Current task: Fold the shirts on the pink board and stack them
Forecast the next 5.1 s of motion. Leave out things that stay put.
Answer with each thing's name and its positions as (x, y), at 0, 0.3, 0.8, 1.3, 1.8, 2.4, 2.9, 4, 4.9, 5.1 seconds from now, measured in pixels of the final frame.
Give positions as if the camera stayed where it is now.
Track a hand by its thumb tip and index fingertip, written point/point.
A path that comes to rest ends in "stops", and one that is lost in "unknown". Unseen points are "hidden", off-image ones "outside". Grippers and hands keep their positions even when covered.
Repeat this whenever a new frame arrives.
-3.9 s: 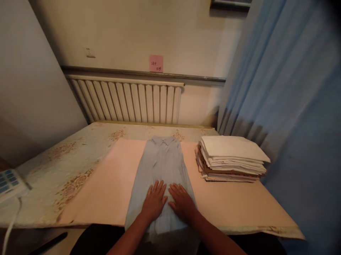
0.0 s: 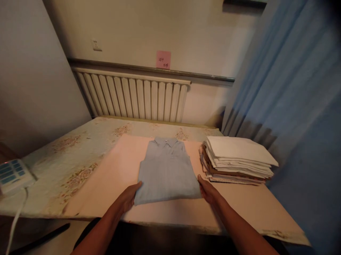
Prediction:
light blue collared shirt: (167, 174) (168, 175) (170, 180) (170, 177) stops
left hand: (144, 183)/(146, 187) (145, 194)/(146, 193) (143, 191)/(141, 184) (174, 194)/(174, 182) (172, 195)/(174, 183) (172, 195)/(174, 183) (170, 193)/(170, 182) (167, 194)/(167, 182) (159, 196)/(159, 184) (157, 196)/(157, 183)
right hand: (196, 176)/(193, 184) (197, 194)/(197, 196) (203, 205)/(203, 206) (203, 204)/(201, 204) (178, 196)/(173, 187) (178, 196)/(175, 187) (184, 196)/(184, 185) (172, 193)/(171, 185) (164, 197)/(163, 189) (165, 197)/(163, 189)

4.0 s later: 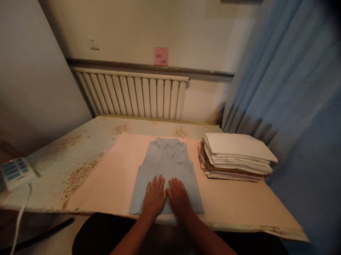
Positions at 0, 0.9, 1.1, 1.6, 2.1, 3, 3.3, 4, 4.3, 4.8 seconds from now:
left hand: (164, 190)/(165, 179) (156, 192)/(157, 181) (154, 192)/(154, 180) (149, 177)/(144, 168) (141, 170)/(140, 169) (142, 169)/(146, 162) (141, 167)/(142, 160) (158, 181)/(161, 172) (158, 179)/(160, 170) (158, 179)/(160, 170)
right hand: (169, 189)/(168, 182) (161, 193)/(160, 185) (161, 193)/(160, 185) (162, 192)/(159, 184) (164, 192)/(158, 184) (164, 192)/(158, 184) (164, 192)/(158, 184) (164, 192)/(158, 182) (163, 190)/(160, 179) (166, 174)/(168, 166)

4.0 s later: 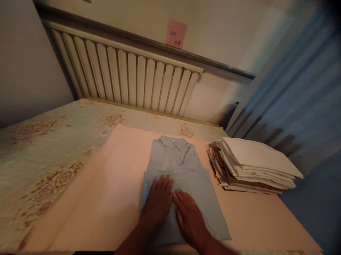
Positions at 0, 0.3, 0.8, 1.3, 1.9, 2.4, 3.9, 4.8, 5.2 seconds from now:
left hand: (170, 193)/(173, 181) (170, 191)/(170, 178) (170, 191)/(170, 178) (169, 190)/(168, 177) (167, 188)/(167, 177) stops
right hand: (180, 210)/(172, 197) (178, 208)/(174, 192) (179, 184)/(180, 173) (186, 174)/(188, 165) (166, 184)/(160, 175) (167, 176)/(164, 167) (209, 168)/(209, 173) (203, 169)/(203, 169) (202, 175)/(198, 169)

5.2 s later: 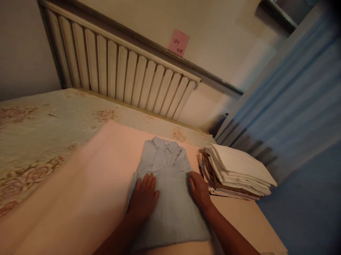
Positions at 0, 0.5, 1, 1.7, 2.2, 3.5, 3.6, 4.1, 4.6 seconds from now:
right hand: (192, 179)/(189, 172) (181, 185)/(181, 176) stops

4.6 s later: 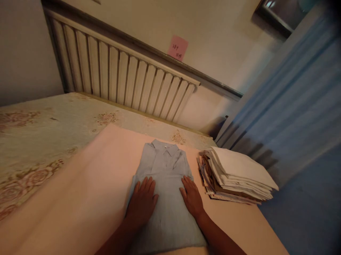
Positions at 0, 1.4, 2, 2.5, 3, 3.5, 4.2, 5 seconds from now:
left hand: (155, 195)/(155, 182) (155, 195)/(155, 182) (156, 195)/(155, 182) (156, 195)/(155, 182) (156, 194)/(155, 182) (156, 194)/(155, 182) (153, 201)/(152, 187) (149, 206)/(149, 192)
right hand: (181, 188)/(182, 179) (181, 188)/(182, 179) (182, 188)/(182, 179) (182, 188)/(182, 179) (174, 199)/(175, 184) (169, 208)/(167, 193) (168, 208)/(169, 193) (171, 207)/(170, 194)

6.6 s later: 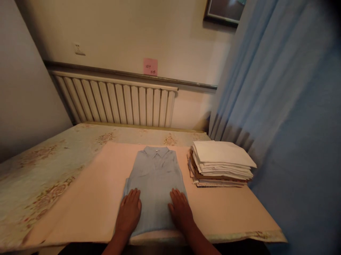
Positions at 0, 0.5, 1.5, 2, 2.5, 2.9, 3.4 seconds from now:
light blue collared shirt: (156, 185) (156, 185) (156, 185) (155, 189) (158, 212) (158, 194) (160, 193)
left hand: (139, 200)/(140, 191) (146, 204)/(148, 194) (129, 232)/(137, 216) (111, 237)/(123, 222) unknown
right hand: (171, 204)/(170, 193) (181, 215)/(178, 202) (190, 225)/(178, 212) (193, 224)/(182, 217) (208, 230)/(200, 223) (182, 164)/(180, 167) (179, 171)/(178, 170)

